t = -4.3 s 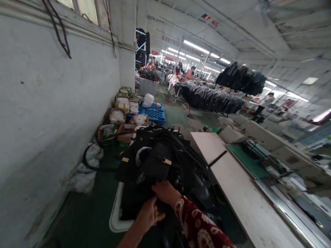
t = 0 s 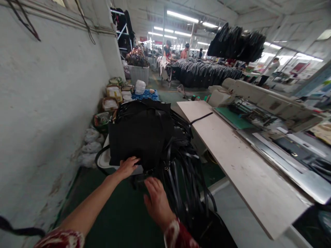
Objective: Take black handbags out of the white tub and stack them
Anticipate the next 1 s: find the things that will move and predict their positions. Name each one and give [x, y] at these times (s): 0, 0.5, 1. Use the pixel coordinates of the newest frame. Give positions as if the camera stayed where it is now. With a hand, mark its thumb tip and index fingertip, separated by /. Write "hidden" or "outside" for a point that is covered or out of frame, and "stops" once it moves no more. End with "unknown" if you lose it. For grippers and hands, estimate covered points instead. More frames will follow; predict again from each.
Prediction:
left hand: [136, 165]/[141, 160] [124, 157]/[128, 159] [124, 157]/[122, 161]
right hand: [149, 199]/[146, 183] [145, 164]/[142, 155] [134, 160]/[137, 155]

